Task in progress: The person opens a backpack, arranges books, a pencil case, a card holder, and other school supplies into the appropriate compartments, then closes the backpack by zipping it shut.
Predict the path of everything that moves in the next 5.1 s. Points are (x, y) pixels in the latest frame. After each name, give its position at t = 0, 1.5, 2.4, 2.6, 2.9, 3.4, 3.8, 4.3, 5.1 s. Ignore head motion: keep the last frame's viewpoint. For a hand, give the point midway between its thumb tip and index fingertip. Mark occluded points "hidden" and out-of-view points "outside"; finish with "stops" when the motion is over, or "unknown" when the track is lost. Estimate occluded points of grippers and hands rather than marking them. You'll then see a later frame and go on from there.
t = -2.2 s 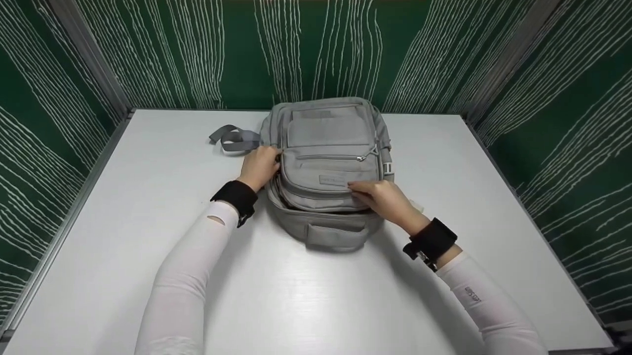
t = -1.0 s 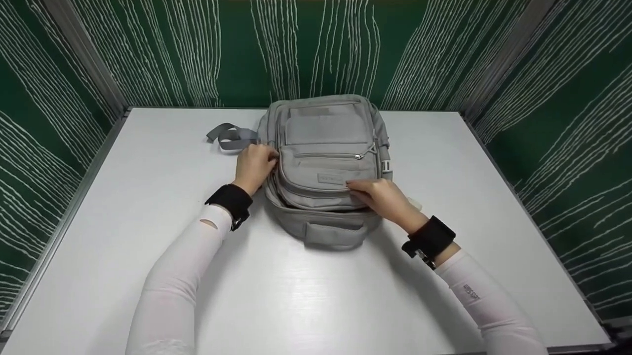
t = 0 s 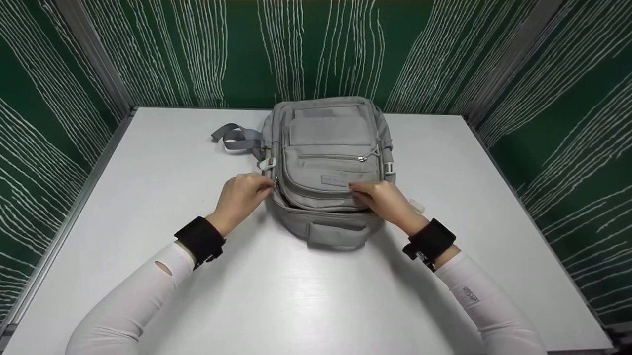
left hand: (286, 186) (308, 210) (293, 200) (291, 199) (297, 205) (308, 207) (310, 207) (306, 209) (302, 208)
right hand: (363, 189) (385, 204) (364, 211) (358, 212) (348, 215) (330, 214) (329, 213) (375, 182) (369, 169)

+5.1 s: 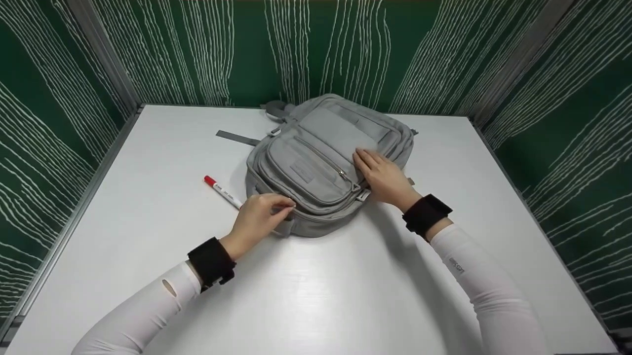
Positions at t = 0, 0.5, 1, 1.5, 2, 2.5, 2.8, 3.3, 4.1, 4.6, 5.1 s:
left hand: (306, 206) (298, 200) (303, 204) (310, 205) (306, 204) (301, 203) (297, 202) (312, 202) (358, 206) (360, 211) (332, 204)
right hand: (373, 169) (365, 174) (355, 175) (347, 180) (386, 176) (398, 174) (394, 186) (383, 195) stops

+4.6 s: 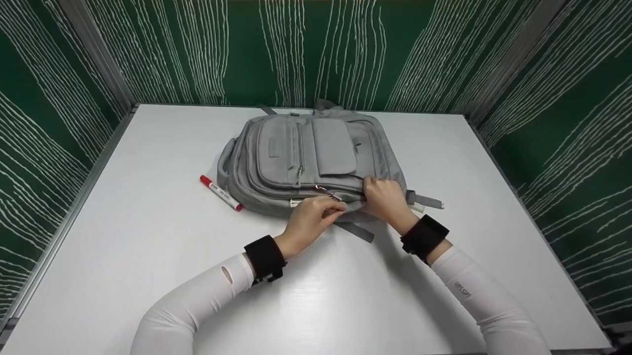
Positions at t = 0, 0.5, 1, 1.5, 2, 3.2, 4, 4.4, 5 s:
gray backpack: (312, 164) (313, 165) (312, 164) (314, 164) (318, 161) (324, 165) (323, 164) (326, 165) (333, 168)
left hand: (356, 210) (328, 203) (281, 189) (286, 193) (304, 203) (289, 198) (285, 204) (303, 221) (333, 232)
right hand: (378, 194) (377, 195) (377, 195) (382, 194) (397, 178) (364, 193) (371, 185) (383, 176) (397, 165)

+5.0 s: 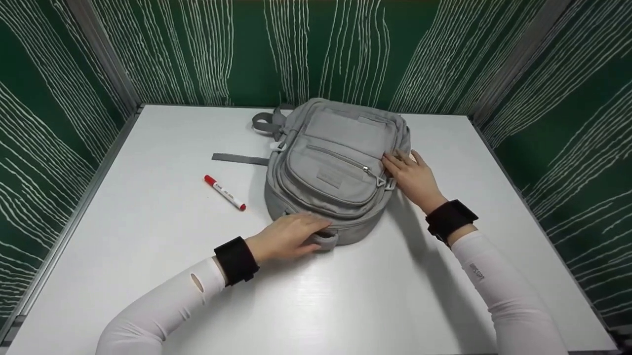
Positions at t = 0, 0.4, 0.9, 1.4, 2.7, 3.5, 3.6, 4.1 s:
left hand: (336, 232) (307, 213) (290, 201) (308, 218) (329, 185) unknown
right hand: (401, 166) (386, 186) (359, 218) (379, 215) (409, 153) (408, 152) (410, 155) (413, 161)

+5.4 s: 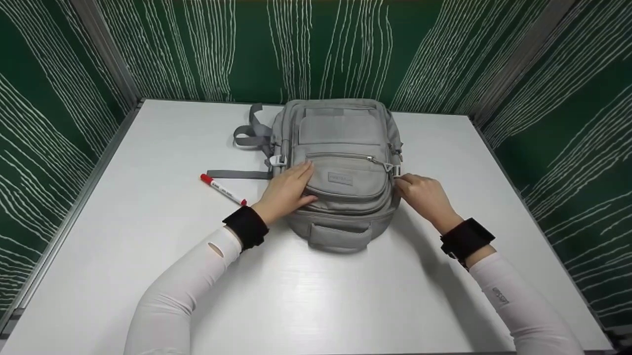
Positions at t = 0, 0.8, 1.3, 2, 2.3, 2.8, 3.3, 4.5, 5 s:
gray backpack: (337, 171) (337, 170) (337, 171) (337, 172) (338, 171) (340, 171) (340, 170) (347, 161) (348, 160)
left hand: (328, 180) (328, 180) (328, 181) (329, 179) (331, 180) (328, 180) (328, 178) (355, 182) (303, 160)
right hand: (410, 184) (401, 209) (390, 214) (378, 214) (370, 214) (365, 216) (366, 216) (372, 214) (373, 214)

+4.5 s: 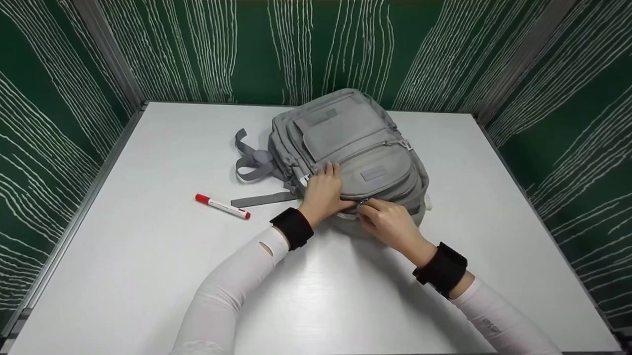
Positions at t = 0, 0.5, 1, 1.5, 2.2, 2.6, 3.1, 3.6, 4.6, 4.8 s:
left hand: (357, 181) (305, 161) (301, 178) (310, 188) (324, 206) (324, 203) (320, 203) (320, 201) (312, 192) (305, 186)
right hand: (375, 214) (376, 214) (378, 213) (374, 211) (365, 204) (352, 198) (341, 196) (356, 201) (384, 201) (376, 203)

